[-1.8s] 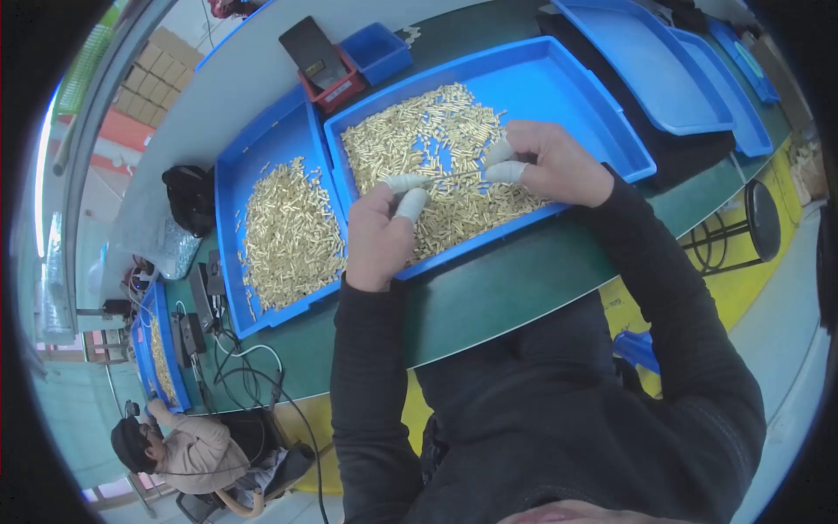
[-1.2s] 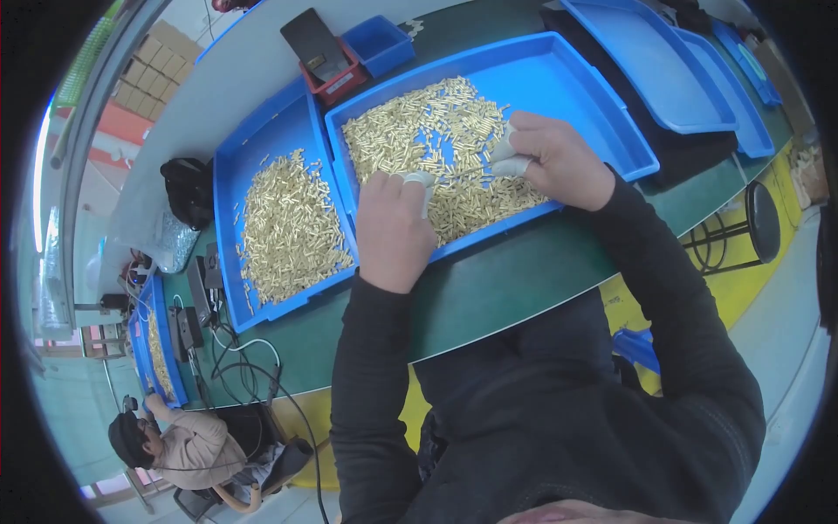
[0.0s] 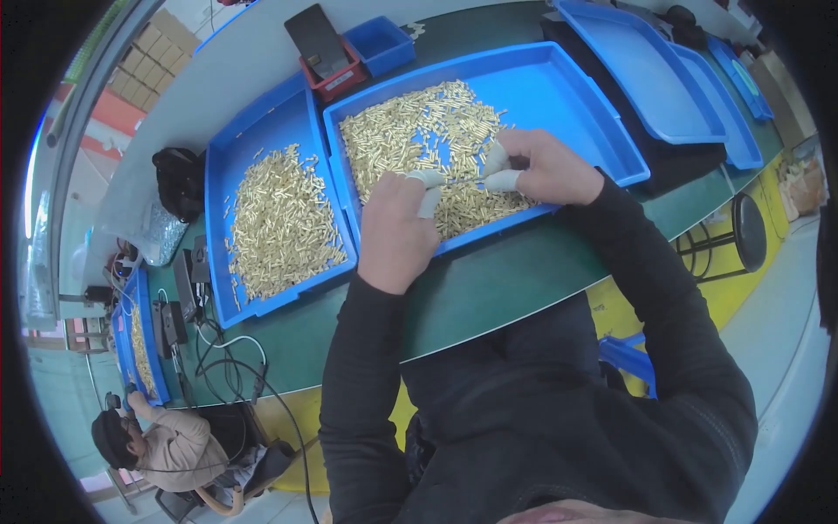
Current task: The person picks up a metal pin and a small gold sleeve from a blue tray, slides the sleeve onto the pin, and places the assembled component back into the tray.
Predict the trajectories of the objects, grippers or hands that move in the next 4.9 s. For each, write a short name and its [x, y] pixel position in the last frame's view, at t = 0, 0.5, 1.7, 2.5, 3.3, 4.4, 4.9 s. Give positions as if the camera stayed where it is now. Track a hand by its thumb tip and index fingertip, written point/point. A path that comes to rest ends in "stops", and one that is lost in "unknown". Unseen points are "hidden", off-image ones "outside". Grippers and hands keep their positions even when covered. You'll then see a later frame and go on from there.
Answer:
left hand: [431, 193]/[439, 180] [422, 181]/[423, 166] [428, 182]/[432, 175] [416, 176]/[420, 169] [437, 193]/[437, 183] [421, 181]/[427, 170] [423, 186]/[423, 171]
right hand: [485, 183]/[497, 182] [497, 171]/[502, 179] [494, 180]/[507, 189] [491, 173]/[494, 179] [495, 177]/[505, 178] [492, 177]/[498, 178] [492, 170]/[506, 176]

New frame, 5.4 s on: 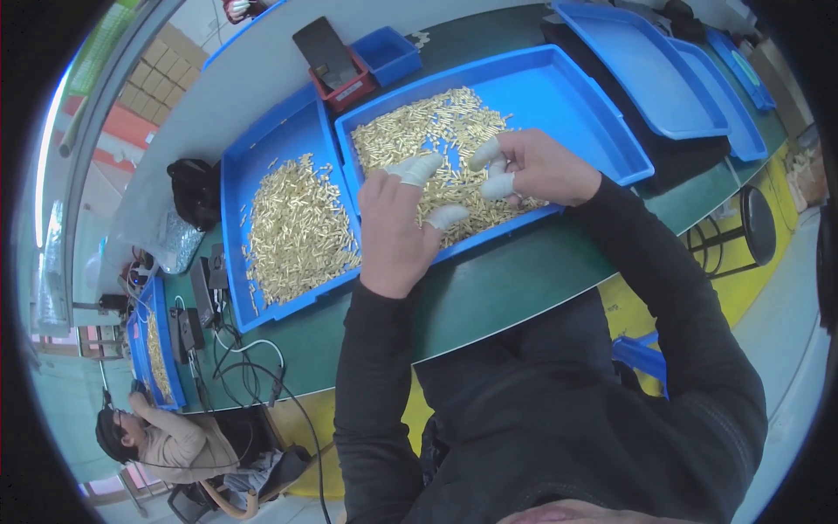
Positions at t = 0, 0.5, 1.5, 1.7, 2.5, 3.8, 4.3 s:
thin metal pin: hidden hidden [499, 152] [496, 157] [454, 166] [447, 172] [451, 176]
left hand: [467, 211]/[440, 160] [291, 211]/[306, 194] [435, 198]/[430, 181] [428, 191]/[428, 172] [409, 186]/[411, 176] [410, 187]/[409, 178] [426, 192]/[427, 181]
right hand: [486, 190]/[476, 172] [369, 175]/[367, 178] [534, 143]/[539, 147] [530, 152]/[535, 154] [490, 165]/[494, 169] [475, 170]/[483, 169] [481, 174]/[483, 183]

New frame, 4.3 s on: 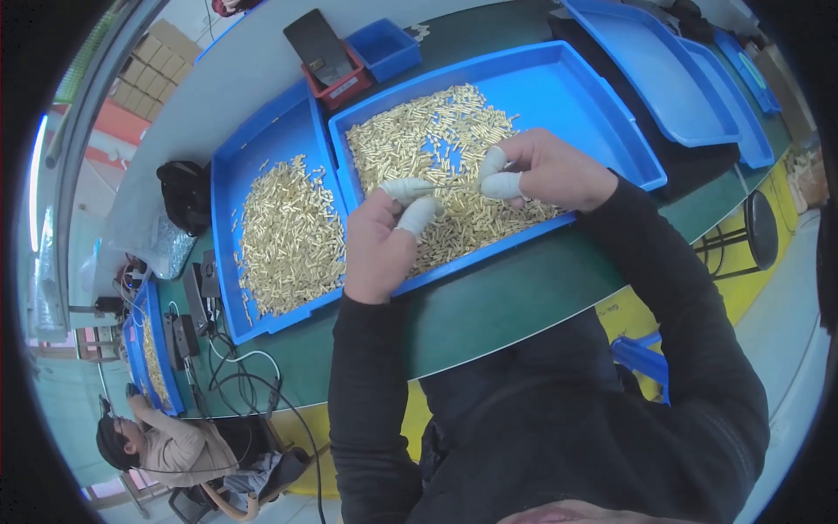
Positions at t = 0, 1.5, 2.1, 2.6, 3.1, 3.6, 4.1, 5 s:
left hand: [429, 202]/[430, 189] [403, 189]/[407, 187] [407, 190]/[407, 185] [401, 187]/[400, 180] [414, 190]/[416, 176] [390, 183]/[398, 186] [399, 183]/[395, 185] [447, 206]/[441, 211]
right hand: [490, 184]/[492, 195] [490, 184]/[492, 192] [490, 193]/[493, 200] [475, 192]/[484, 193] [485, 190]/[491, 196] [480, 195]/[485, 202] [478, 194]/[487, 198] [489, 215]/[476, 184]

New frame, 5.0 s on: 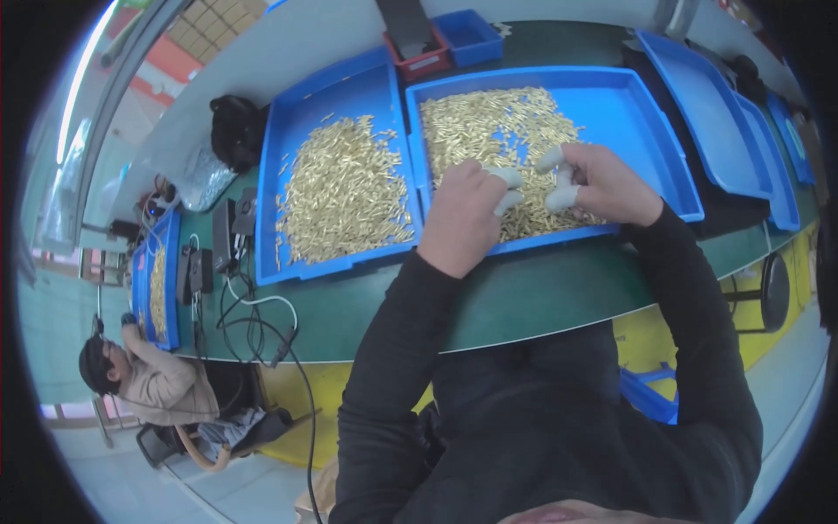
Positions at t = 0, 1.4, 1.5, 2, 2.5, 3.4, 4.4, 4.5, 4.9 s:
thin metal pin: hidden [600, 108] [599, 111] [582, 129] [545, 167] [542, 177] [538, 186] [542, 188] [544, 194]
left hand: [513, 190]/[507, 193] [568, 134]/[552, 117] [551, 135]/[545, 133] [509, 173]/[503, 169] [503, 185]/[503, 173] [505, 189]/[504, 178] [500, 192]/[499, 187] [490, 195]/[492, 202] [519, 200]/[516, 192]
right hand: [549, 207]/[542, 176] [626, 120]/[630, 130] [624, 123]/[629, 133] [606, 139]/[609, 148] [571, 174]/[574, 177] [569, 177]/[576, 180] [569, 183]/[574, 186] [570, 194]/[574, 194] [566, 196]/[571, 202]

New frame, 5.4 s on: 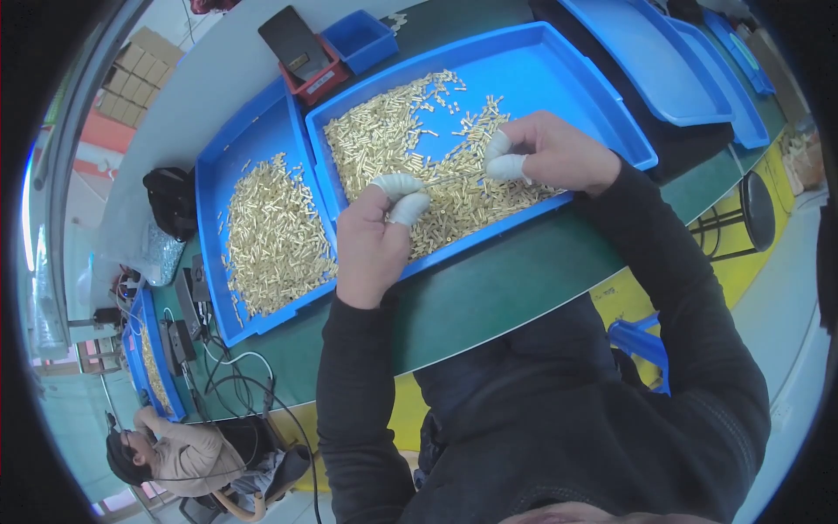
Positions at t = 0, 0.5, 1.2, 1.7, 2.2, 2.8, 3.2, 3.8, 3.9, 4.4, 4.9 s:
thin metal pin: [458, 179] [460, 180] [454, 178] [454, 179] [453, 181] [452, 176] [451, 178] [453, 182] [455, 187] [452, 175] [466, 132]
left hand: [419, 198]/[419, 188] [419, 197]/[419, 187] [414, 196]/[414, 184] [411, 196]/[414, 184] [418, 193]/[410, 184] [403, 190]/[399, 177] [404, 192]/[403, 178] [417, 198]/[417, 190] [427, 201]/[425, 196] [463, 284]/[312, 198] [424, 189]/[414, 212]
right hand: [490, 169]/[493, 175] [491, 171]/[496, 175] [488, 168]/[491, 178] [487, 174]/[495, 179] [489, 166]/[501, 171] [486, 168]/[491, 174] [483, 172]/[493, 179] [485, 170]/[500, 172] [480, 178]/[494, 181] [482, 170]/[487, 178] [452, 186]/[453, 198]

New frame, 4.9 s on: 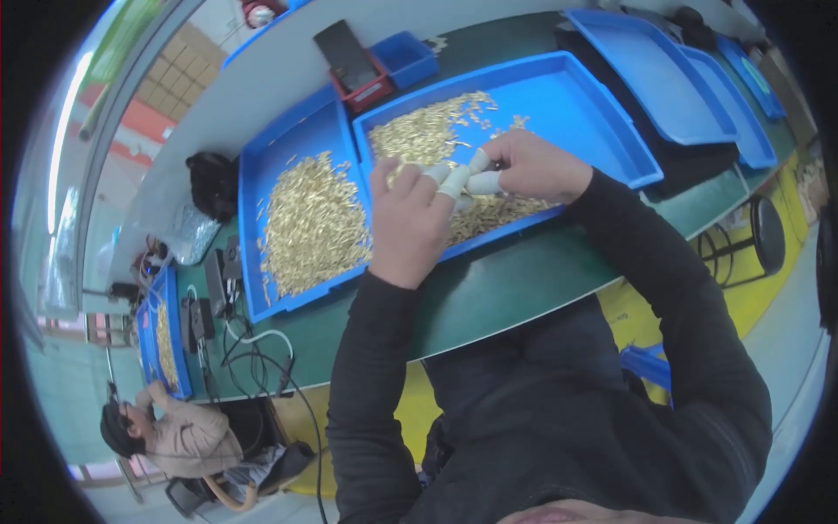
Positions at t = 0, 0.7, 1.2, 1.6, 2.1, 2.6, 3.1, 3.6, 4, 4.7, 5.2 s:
thin metal pin: [491, 141] [508, 95] [519, 101] [491, 144] [469, 165] [472, 169] [477, 170] [470, 169] [469, 172] [481, 186] [479, 183]
left hand: [454, 184]/[445, 202] [466, 187]/[453, 165] [495, 172]/[491, 172] [432, 178]/[434, 168] [427, 186]/[437, 178] [429, 189]/[441, 181] [428, 198]/[441, 182] [430, 180]/[434, 169] [434, 182]/[436, 173] [441, 198]/[447, 201] [434, 181]/[439, 173]
right hand: [478, 185]/[478, 195] [532, 104]/[542, 115] [540, 108]/[551, 119] [523, 141]/[525, 147] [497, 159]/[501, 164] [499, 163]/[503, 166] [503, 162]/[508, 163] [505, 170]/[512, 178] [500, 170]/[506, 178] [509, 166]/[518, 169] [507, 177]/[512, 179]

